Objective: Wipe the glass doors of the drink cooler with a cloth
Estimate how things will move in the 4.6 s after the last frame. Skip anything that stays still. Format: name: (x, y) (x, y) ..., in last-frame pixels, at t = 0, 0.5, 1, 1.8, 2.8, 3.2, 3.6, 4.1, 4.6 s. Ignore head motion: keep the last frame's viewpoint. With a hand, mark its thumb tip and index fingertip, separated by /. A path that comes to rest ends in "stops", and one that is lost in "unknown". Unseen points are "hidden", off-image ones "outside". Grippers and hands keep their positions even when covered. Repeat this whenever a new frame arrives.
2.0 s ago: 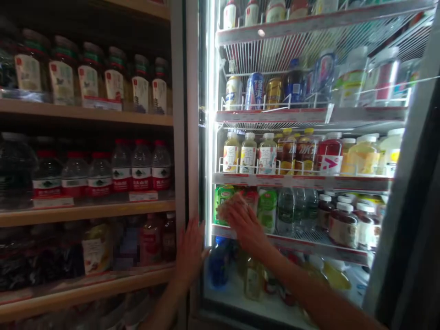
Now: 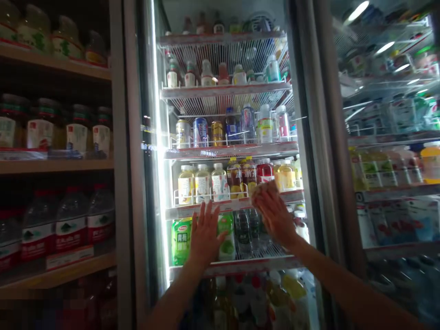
small beige cloth: (265, 192) (280, 206) (260, 169) (196, 179) (143, 165) (199, 159) (224, 170) (164, 172) (146, 115)
left hand: (222, 228)/(218, 207) (229, 222)/(229, 202) (206, 198)/(204, 182) (181, 196)/(173, 180) (177, 168)/(174, 156) (211, 172)/(211, 158) (220, 184)/(228, 172) (186, 185)/(186, 173) (182, 124)/(185, 111)
right hand: (265, 219)/(254, 207) (287, 214)/(280, 200) (264, 184)/(256, 171) (210, 185)/(195, 176) (263, 182)/(265, 164) (267, 184)/(269, 166) (268, 184)/(269, 166) (268, 184)/(269, 167) (274, 150)/(275, 134)

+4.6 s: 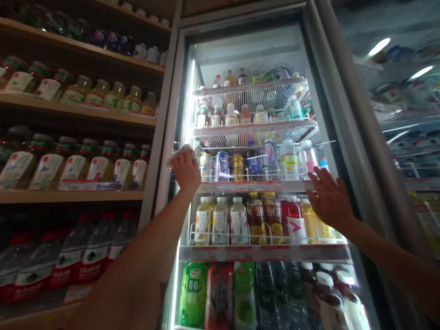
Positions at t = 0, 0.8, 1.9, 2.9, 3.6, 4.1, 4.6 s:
small beige cloth: (180, 154) (279, 139) (309, 291) (215, 244) (210, 314) (183, 239) (217, 240)
left hand: (209, 161)/(213, 149) (291, 154)/(297, 144) (302, 312)/(321, 303) (216, 278)/(226, 267) (198, 326)/(213, 315) (194, 272)/(199, 256) (215, 260)/(224, 246)
right hand: (306, 191)/(306, 173) (347, 172)/(352, 148) (339, 242)/(338, 217) (279, 302)/(267, 273) (272, 329)/(256, 301) (268, 314)/(257, 286) (272, 296)/(261, 273)

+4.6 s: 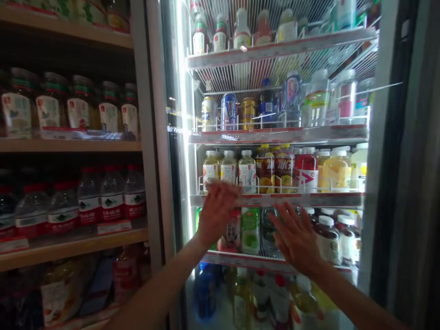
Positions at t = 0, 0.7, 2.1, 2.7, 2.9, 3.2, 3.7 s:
small beige cloth: (224, 189) (199, 162) (259, 198) (347, 233) (337, 231) (370, 225) (291, 288)
left hand: (223, 206)/(232, 194) (218, 185)/(219, 168) (223, 206)/(212, 188) (237, 235)/(231, 217) (238, 236)/(232, 220) (237, 236)/(230, 218) (292, 291)/(290, 290)
right hand: (277, 232)/(268, 215) (284, 227)/(279, 206) (271, 219)/(264, 202) (323, 251)/(328, 232) (323, 247)/(326, 230) (358, 230)/(367, 213) (310, 300)/(300, 291)

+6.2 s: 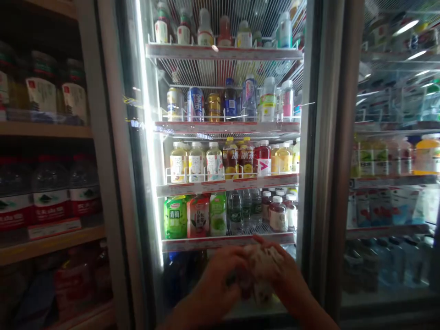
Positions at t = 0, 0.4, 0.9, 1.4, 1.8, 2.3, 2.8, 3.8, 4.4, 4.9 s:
small beige cloth: (261, 266) (254, 268) (262, 184) (292, 156) (256, 177) (251, 183) (212, 155) (162, 175) (274, 131) (303, 132)
left hand: (241, 275)/(249, 267) (246, 273)/(244, 257) (191, 205)/(182, 188) (190, 209)/(183, 190) (193, 200)/(182, 181) (181, 214)/(173, 195) (162, 225)/(155, 206) (148, 194)/(140, 176) (167, 167)/(149, 152) (193, 165)/(180, 145)

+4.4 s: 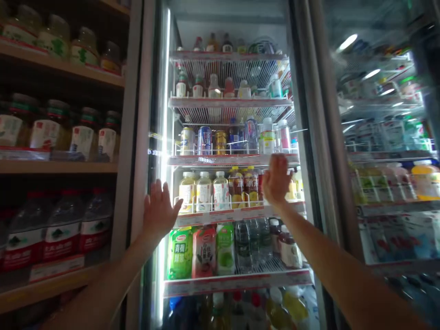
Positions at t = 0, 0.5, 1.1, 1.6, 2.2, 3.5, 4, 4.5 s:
small beige cloth: (278, 163) (304, 164) (311, 193) (306, 227) (310, 237) (165, 320) (260, 262) (310, 260)
left hand: (181, 198)/(165, 184) (205, 196)/(193, 177) (211, 219)/(202, 197) (218, 260)/(212, 236) (198, 285)/(193, 262) outside/(140, 298) (206, 317)/(204, 286) (243, 296)/(240, 268)
right hand: (268, 175)/(273, 160) (286, 171)/(292, 155) (291, 204)/(299, 186) (292, 244)/(298, 227) (291, 253)/(296, 235) outside/(156, 323) (258, 289)/(248, 271) (301, 273)/(304, 256)

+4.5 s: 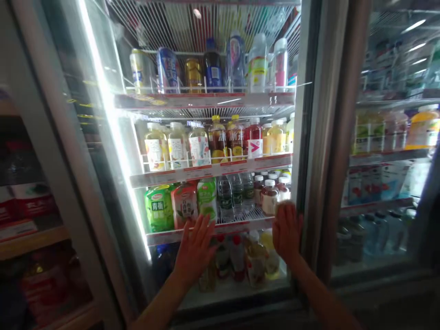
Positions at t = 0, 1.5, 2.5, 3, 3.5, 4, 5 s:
small beige cloth: (285, 209) (191, 171) (248, 116) (280, 120) (232, 102) (268, 96) (269, 71)
left hand: (217, 243)/(214, 221) (147, 203)/(127, 179) (138, 192)/(116, 169) (140, 173)/(119, 151) (134, 174)/(108, 153) (124, 159)/(100, 134) (126, 118)/(103, 96)
right hand: (275, 220)/(280, 206) (201, 184)/(186, 166) (240, 135)/(245, 113) (259, 134)/(269, 111) (219, 125)/(223, 97) (246, 113)/(255, 88) (253, 93)/(256, 67)

